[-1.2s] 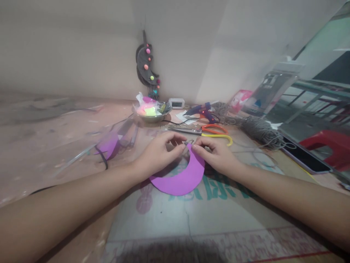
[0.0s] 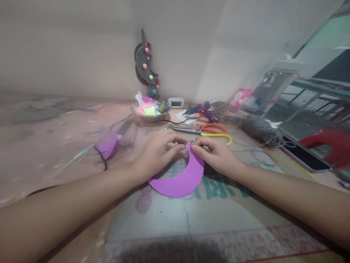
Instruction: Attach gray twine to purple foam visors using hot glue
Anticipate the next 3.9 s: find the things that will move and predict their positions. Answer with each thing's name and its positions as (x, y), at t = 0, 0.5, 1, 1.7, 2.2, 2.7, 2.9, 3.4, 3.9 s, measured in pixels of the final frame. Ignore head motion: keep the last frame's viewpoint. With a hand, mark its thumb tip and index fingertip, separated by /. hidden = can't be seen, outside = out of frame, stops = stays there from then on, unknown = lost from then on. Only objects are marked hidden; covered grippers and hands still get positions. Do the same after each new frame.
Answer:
left hand: (185, 145)/(185, 144) (186, 146)/(184, 144) (182, 144)/(184, 144) (184, 142)/(180, 150) (183, 146)/(184, 143) (185, 146)/(184, 145) (185, 146)/(184, 146) (185, 144)/(184, 146) (181, 138)/(184, 144)

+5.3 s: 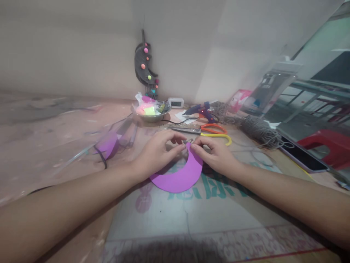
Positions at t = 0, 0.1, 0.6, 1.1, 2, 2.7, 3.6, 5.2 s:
purple foam crescent: (183, 179) (184, 180) (184, 181) (191, 199) (214, 167) (217, 164) (222, 167) (221, 175)
scissors with orange and yellow handles: (201, 132) (201, 132) (201, 132) (201, 132) (202, 132) (208, 123) (207, 138) (210, 124)
piece of gray twine: (189, 140) (189, 141) (189, 141) (186, 148) (185, 147) (184, 142) (180, 146) (183, 142)
left hand: (184, 145)/(185, 141) (186, 146)/(184, 144) (184, 144)/(185, 143) (188, 153)/(191, 149) (189, 150)/(183, 151) (187, 146)/(182, 148) (185, 147)/(186, 146) (187, 145)/(182, 148)
right hand: (191, 145)/(196, 154) (191, 145)/(196, 154) (191, 146)/(196, 154) (189, 149)/(196, 158) (212, 134)/(205, 125) (208, 132)/(204, 117) (203, 143)/(201, 131) (207, 132)/(207, 119)

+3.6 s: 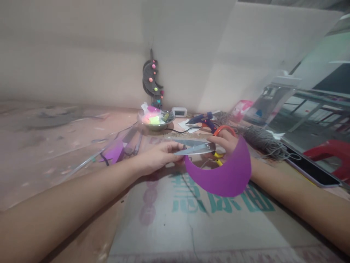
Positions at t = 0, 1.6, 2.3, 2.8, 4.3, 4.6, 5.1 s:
purple foam crescent: (227, 179) (226, 188) (219, 189) (188, 196) (198, 153) (204, 142) (206, 143)
scissors with orange and yellow handles: (211, 148) (213, 133) (211, 143) stops
piece of gray twine: (185, 156) (187, 152) (189, 153) (194, 152) hidden hidden hidden
left hand: (189, 157)/(190, 156) (192, 155)/(186, 158) (193, 157)/(186, 158) (191, 150)/(188, 147) (197, 160)/(193, 152) (195, 157)/(194, 158) (192, 156)/(191, 157)
right hand: (207, 153)/(205, 141) (210, 142)/(210, 128) (196, 155)/(188, 149) (196, 163)/(186, 149) (203, 164)/(204, 166) (204, 159)/(200, 161) (200, 165)/(195, 162)

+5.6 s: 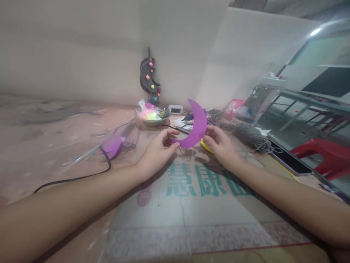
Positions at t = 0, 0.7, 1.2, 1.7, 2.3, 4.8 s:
purple foam crescent: (199, 129) (201, 137) (203, 154) (202, 149) (191, 144) (190, 152)
blue hot glue gun: (190, 118) (190, 118) (198, 115) (202, 112) (234, 125) hidden
piece of gray twine: hidden hidden (181, 135) (180, 134) (174, 134) (178, 139)
left hand: (178, 144)/(179, 135) (180, 138)/(180, 144) (184, 146)/(180, 153) (183, 144)/(179, 149) (179, 144)/(173, 148) (179, 151)/(176, 153)
right hand: (202, 135)/(200, 131) (200, 137)/(197, 142) (205, 124)/(206, 118) (201, 121)/(201, 120) (218, 128)/(217, 129) unknown

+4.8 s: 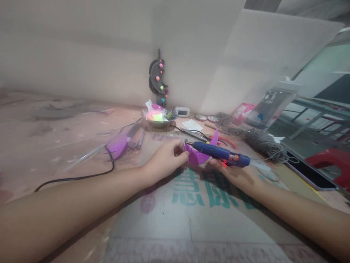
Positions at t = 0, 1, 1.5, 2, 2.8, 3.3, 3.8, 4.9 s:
purple foam crescent: (199, 157) (199, 157) (198, 157) (199, 156) (219, 161) (212, 156) (205, 147) (195, 152)
blue hot glue gun: hidden (220, 154) (220, 153) (219, 151) (242, 111) (205, 119) stops
left hand: (187, 155)/(183, 157) (187, 155)/(183, 158) (188, 153)/(185, 157) (188, 153)/(183, 157) (195, 157)/(190, 159) (192, 154)/(187, 157) (189, 147)/(183, 152) (191, 148)/(188, 155)

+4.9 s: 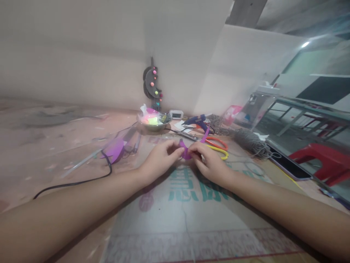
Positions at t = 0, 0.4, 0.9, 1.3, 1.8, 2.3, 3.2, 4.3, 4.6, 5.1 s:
purple foam crescent: (189, 152) (186, 150) (186, 150) (185, 149) (191, 155) (199, 159) (208, 177) (205, 181) stops
piece of gray twine: (182, 141) (184, 143) (185, 144) (184, 143) (182, 138) (181, 137) (190, 147) stops
left hand: (185, 149)/(182, 155) (186, 151)/(181, 156) (188, 153)/(183, 156) (186, 151)/(181, 155) (181, 145)/(178, 148) (182, 144)/(177, 147) (187, 153)/(182, 156) stops
right hand: (194, 156)/(189, 156) (183, 165)/(189, 157) (181, 162)/(187, 155) (187, 156)/(189, 157) (200, 144)/(200, 140) (224, 138)/(223, 141) (189, 156)/(185, 149) (193, 149)/(194, 156) (191, 151)/(193, 157) (190, 154)/(189, 149)

